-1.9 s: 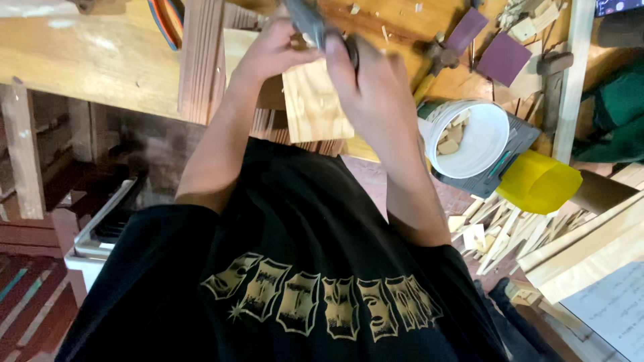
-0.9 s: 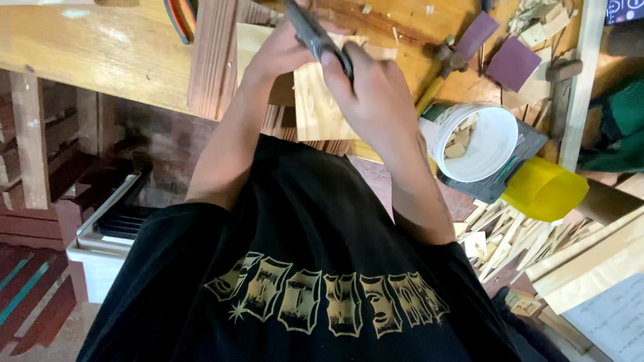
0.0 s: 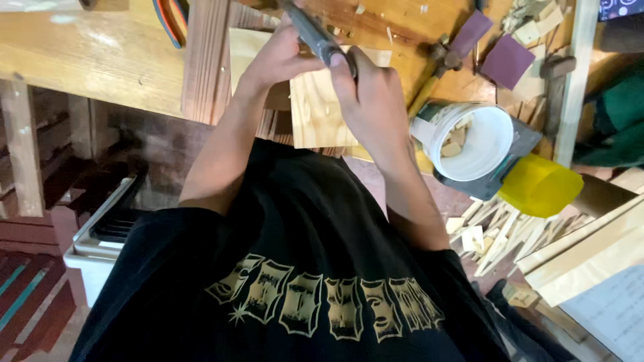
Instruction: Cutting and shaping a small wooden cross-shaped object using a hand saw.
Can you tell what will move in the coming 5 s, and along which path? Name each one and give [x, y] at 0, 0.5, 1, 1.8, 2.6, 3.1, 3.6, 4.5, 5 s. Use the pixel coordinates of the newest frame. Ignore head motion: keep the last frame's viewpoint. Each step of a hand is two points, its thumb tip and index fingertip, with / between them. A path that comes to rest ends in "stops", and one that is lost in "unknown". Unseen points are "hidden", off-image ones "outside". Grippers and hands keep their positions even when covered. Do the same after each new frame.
grey metal hacksaw: [310, 30] [326, 40] [317, 33] [379, 26] [398, 80] [408, 64] [376, 62] [372, 58] [374, 66]
pale rectangular pine board: [320, 106] [324, 100] [320, 104] [332, 102] [332, 96] [336, 99] [326, 81] [322, 79] [329, 83]
small wooden cross piece: hidden hidden hidden [331, 57] [327, 59] [335, 65] [327, 55] [327, 40] [329, 40]
left hand: [336, 58]/[338, 41] [334, 53]/[335, 46] [338, 57]/[325, 51] [337, 71]/[314, 25] [318, 52]/[304, 60] [329, 79]/[327, 70] [338, 132]/[355, 122] [330, 48]/outside [325, 50]/[327, 40]
right hand: [343, 54]/[339, 67] [355, 74]/[362, 95] [344, 66]/[350, 89] outside/[387, 18] [395, 140]/[394, 151] [402, 117]/[402, 134] [385, 114]/[394, 132] [391, 122]/[391, 127] [380, 130]/[383, 142]

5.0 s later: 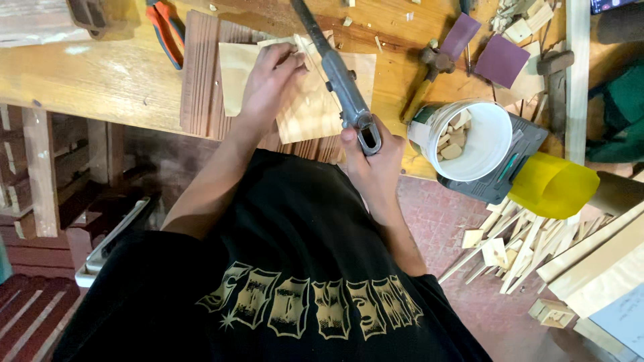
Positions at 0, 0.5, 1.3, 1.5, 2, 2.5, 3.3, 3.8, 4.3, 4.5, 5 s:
grey metal hacksaw: [335, 68] [335, 55] [334, 69] [340, 70] [339, 68] [343, 60] [320, 45] [296, 38] [305, 47] [304, 54] [282, 22]
pale rectangular pine board: [309, 94] [304, 95] [304, 93] [304, 92] [304, 95] [306, 93] [306, 96] [297, 75] [285, 96] [287, 101] [293, 99]
small wooden cross piece: [305, 54] [300, 48] [300, 48] [301, 47] [298, 48] [300, 48] [295, 49] [291, 52] [294, 56] hidden hidden
left hand: [301, 63]/[303, 54] [296, 62]/[298, 55] [297, 64]/[297, 56] [299, 57]/[296, 63] [299, 56]/[296, 61] [299, 56]/[295, 64] [290, 56]/[297, 58] [330, 127]/[327, 102] [307, 110]/[301, 88] [309, 65]/[301, 36] [306, 49]/[294, 38]
right hand: [345, 127]/[354, 142] [339, 109]/[347, 130] [335, 125]/[342, 148] [342, 123]/[345, 147] [343, 117]/[344, 140] [343, 112]/[349, 138] [315, 79]/[340, 106] [325, 70]/[329, 101] [344, 89]/[345, 116] [341, 98]/[346, 126] [319, 44]/[333, 90]

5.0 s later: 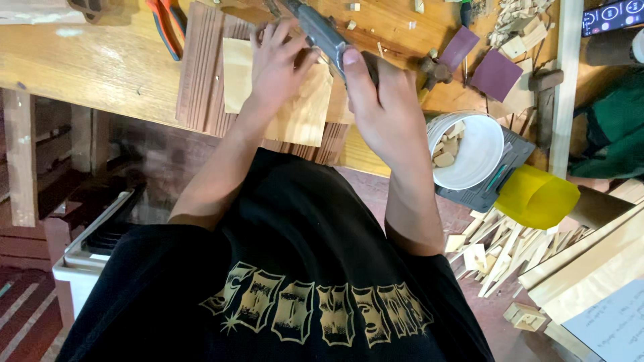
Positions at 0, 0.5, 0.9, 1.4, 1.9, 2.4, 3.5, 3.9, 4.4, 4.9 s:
grey metal hacksaw: [315, 26] [315, 27] [350, 53] [355, 91] [345, 96] [333, 97] [346, 37] [344, 12] [335, 1] [327, 2]
pale rectangular pine board: [303, 101] [307, 101] [306, 88] [298, 89] [283, 74] [284, 74] [303, 73] [307, 75] [306, 78] [303, 81]
small wooden cross piece: hidden hidden [311, 50] [304, 59] [301, 58] [295, 53] [312, 44] stops
left hand: [320, 51]/[308, 39] [318, 50]/[296, 31] [339, 116]/[294, 53] [313, 128]/[291, 74] [318, 95]/[262, 61] [306, 92]/[274, 62] [305, 60]/[306, 61] [307, 57]/[308, 51] [309, 56]/[309, 49] [311, 50]/[305, 52]
right hand: [353, 52]/[358, 97] [347, 52]/[351, 81] [383, 101]/[370, 135] [394, 152]/[373, 170] [379, 162]/[361, 173] [366, 161]/[352, 173] [372, 113]/[355, 137] [351, 84]/[350, 102] [339, 61]/[345, 82] [325, 47]/[329, 68]

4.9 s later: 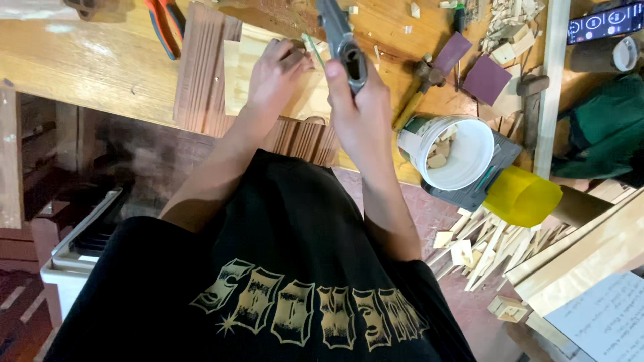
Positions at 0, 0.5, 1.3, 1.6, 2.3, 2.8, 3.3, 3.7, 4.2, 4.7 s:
grey metal hacksaw: [334, 20] [320, 39] [318, 39] [312, 38] [331, 33] [346, 75] [324, 48] [310, 18] [312, 40] [300, 39]
small wooden cross piece: [311, 48] [308, 53] [303, 56] [305, 56] [312, 56] [314, 67] [300, 49] [296, 49] [298, 55] [300, 59]
left hand: [310, 55]/[304, 57] [315, 62]/[320, 44] [330, 69]/[323, 53] [305, 44]/[303, 47] [318, 66]/[282, 23] [318, 88]/[300, 51] [295, 61]/[296, 57] [297, 60]/[298, 60] [304, 67]/[298, 64] [309, 68]/[303, 49]
right hand: [333, 64]/[333, 79] [340, 92]/[353, 107] [355, 68]/[365, 109] [334, 70]/[346, 99] [357, 70]/[353, 106] [369, 130]/[359, 157] [321, 108]/[327, 114] [304, 57]/[315, 69] [332, 76]/[328, 107] [326, 75]/[332, 106]

